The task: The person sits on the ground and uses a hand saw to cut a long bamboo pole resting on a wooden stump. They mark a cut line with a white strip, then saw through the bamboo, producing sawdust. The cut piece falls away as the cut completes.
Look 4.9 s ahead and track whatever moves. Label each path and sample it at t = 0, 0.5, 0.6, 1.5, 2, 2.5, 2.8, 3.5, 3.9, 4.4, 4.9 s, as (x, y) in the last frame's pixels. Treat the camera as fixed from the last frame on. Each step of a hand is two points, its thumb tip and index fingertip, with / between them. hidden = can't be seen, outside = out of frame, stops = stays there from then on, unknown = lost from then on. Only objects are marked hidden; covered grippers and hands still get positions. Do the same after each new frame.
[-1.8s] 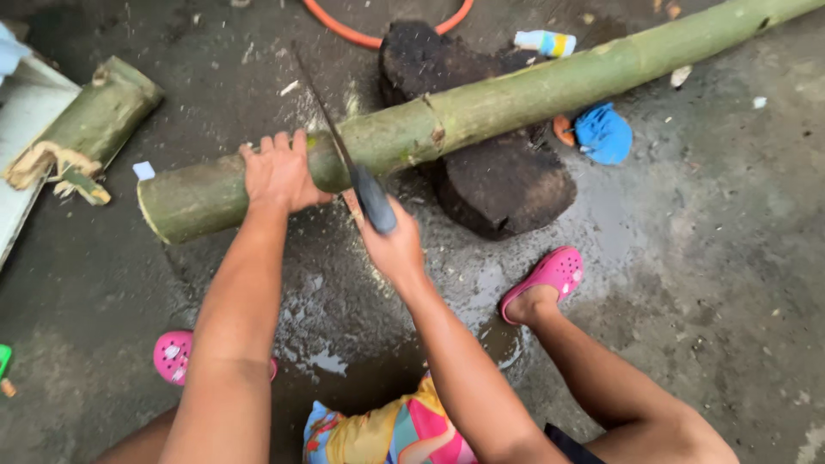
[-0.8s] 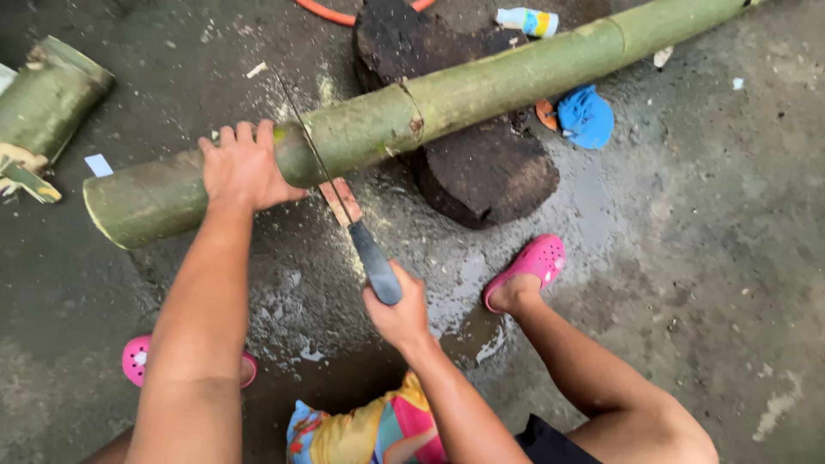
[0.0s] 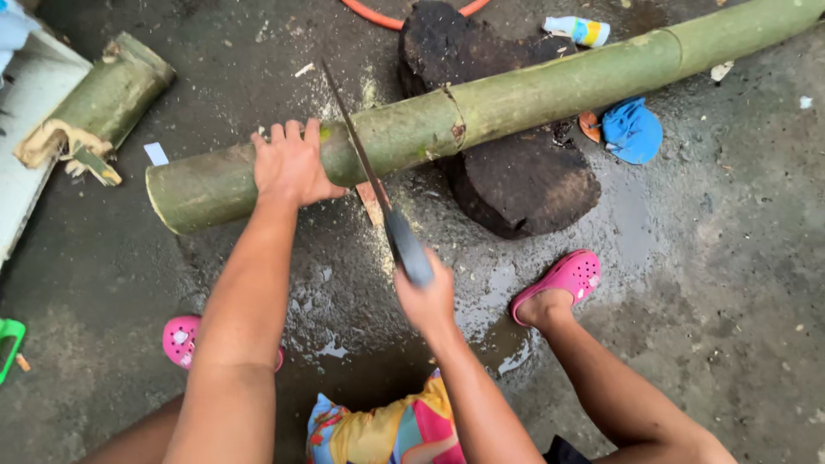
hand saw with dark handle: (385, 210) (393, 228) (391, 224) (360, 140) (359, 133) (366, 126) (361, 129) (430, 148) (408, 192) (390, 215) (372, 163)
long green bamboo pole: (503, 104) (499, 101) (501, 103) (499, 107) (502, 97) (511, 87) (496, 100) (526, 117) (511, 111) (524, 109) (514, 111)
left hand: (343, 195)/(308, 117) (345, 196)/(309, 121) (345, 195)/(310, 119) (162, 160)/(163, 182) (160, 156)/(166, 180) (160, 146)/(174, 170) (165, 163)/(171, 184) (364, 202)/(338, 125) (361, 201)/(341, 174) (342, 202)/(313, 122) (339, 205)/(309, 127)
right hand: (394, 257)/(398, 248) (406, 284)/(409, 275) (405, 277)/(408, 267) (374, 198)/(377, 188) (375, 191)/(379, 180) (376, 185)/(382, 177) (375, 183)/(379, 175) (443, 217)/(445, 214) (431, 256)/(433, 242) (405, 285)/(410, 275) (383, 221)/(388, 211)

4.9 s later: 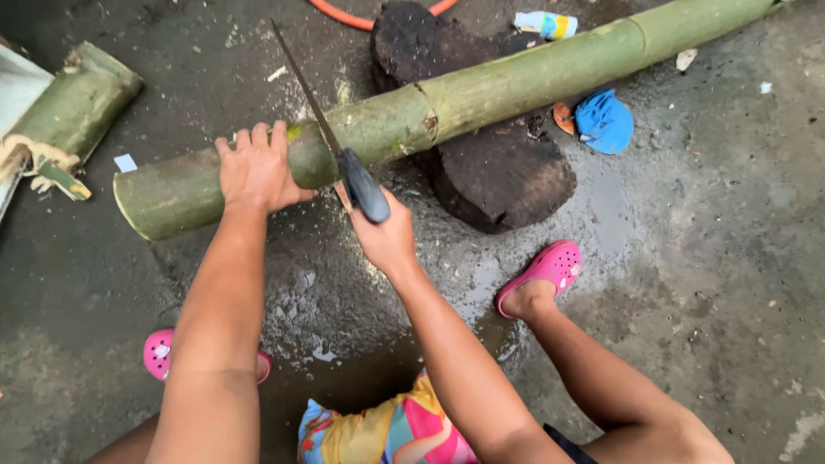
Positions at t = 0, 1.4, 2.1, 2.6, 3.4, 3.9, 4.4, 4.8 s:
hand saw with dark handle: (339, 152) (336, 161) (338, 169) (371, 224) (359, 204) (366, 220) (330, 146) (346, 172)
right hand: (353, 210)/(358, 201) (356, 226)/(359, 210) (357, 242)/(362, 223) (385, 285)/(388, 272) (379, 270)/(381, 254) (381, 277)/(384, 266) (350, 210)/(354, 196) (363, 236)/(369, 226)

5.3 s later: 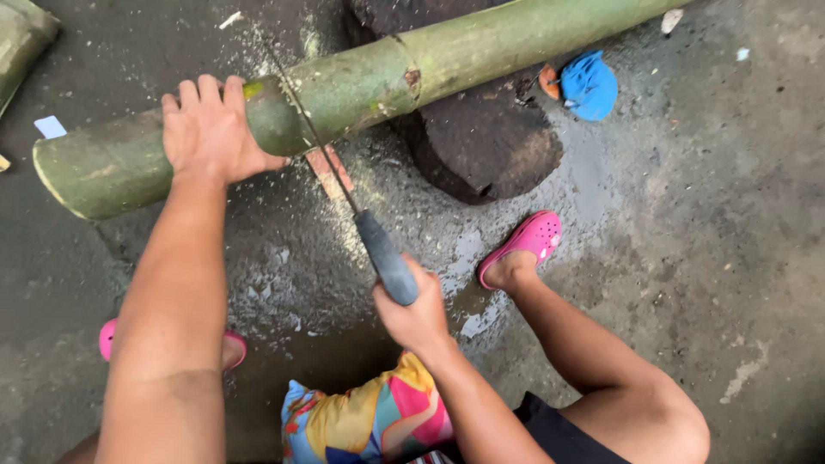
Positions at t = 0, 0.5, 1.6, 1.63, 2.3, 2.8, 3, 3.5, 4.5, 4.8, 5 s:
hand saw with dark handle: (355, 209) (319, 130) (417, 148) (414, 149) (340, 178) (342, 177) (301, 119) (331, 168) (342, 198) (297, 104) (338, 181)
long green bamboo pole: (460, 52) (469, 55) (475, 68) (475, 68) (467, 60) (466, 53) (465, 63) (457, 55) (452, 63) (456, 64) (461, 63)
left hand: (284, 163)/(231, 79) (289, 163)/(233, 81) (388, 219)/(383, 195) (380, 210)/(368, 190) (288, 167)/(241, 70) (288, 164)/(238, 74) (286, 165)/(238, 76) (285, 165)/(232, 76) (290, 169)/(241, 85) stops
right hand: (376, 277)/(378, 267) (347, 205)/(350, 191) (432, 224)/(441, 225) (429, 225)/(437, 223) (355, 246)/(361, 241) (360, 245)/(363, 233) (320, 191)/(329, 161) (347, 227)/(349, 213) (357, 254)/(360, 243) (315, 167)/(318, 157) (355, 243)/(357, 228)

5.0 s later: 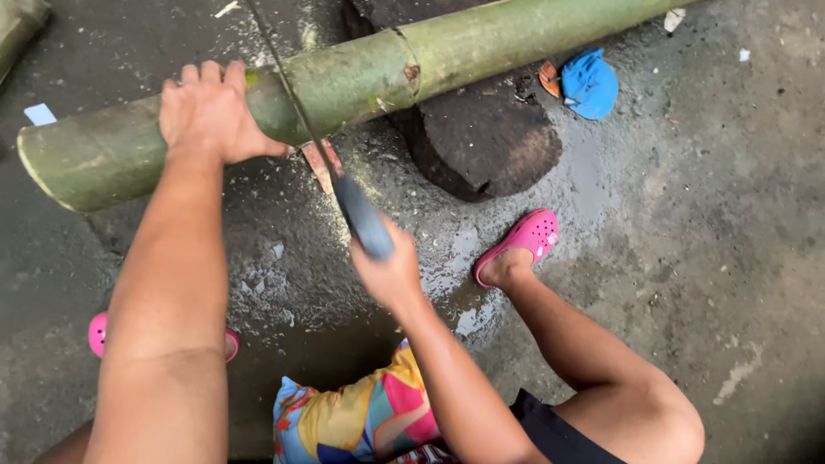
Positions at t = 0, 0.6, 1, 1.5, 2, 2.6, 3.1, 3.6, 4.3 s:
hand saw with dark handle: (333, 173) (300, 118) (332, 180) (319, 154) (269, 49) (289, 72) (420, 66) (418, 102) (392, 121)
long green bamboo pole: (462, 48) (461, 41) (451, 38) (449, 37) (458, 36) (466, 37) (460, 32) (476, 49) (476, 49)
left hand: (286, 156)/(232, 65) (279, 155)/(222, 62) (278, 150)/(221, 64) (280, 152)/(221, 61) (279, 151)/(223, 57) (285, 148)/(224, 55) (317, 113)/(232, 41) (362, 195)/(355, 180) (378, 200)/(374, 178)
right hand: (350, 236)/(353, 221) (326, 200)/(331, 186) (345, 235)/(349, 215) (340, 222)/(344, 215) (292, 133)/(302, 126) (308, 149)/(309, 134) (441, 148)/(448, 154) (437, 173)/(447, 175) (406, 181)/(415, 187)

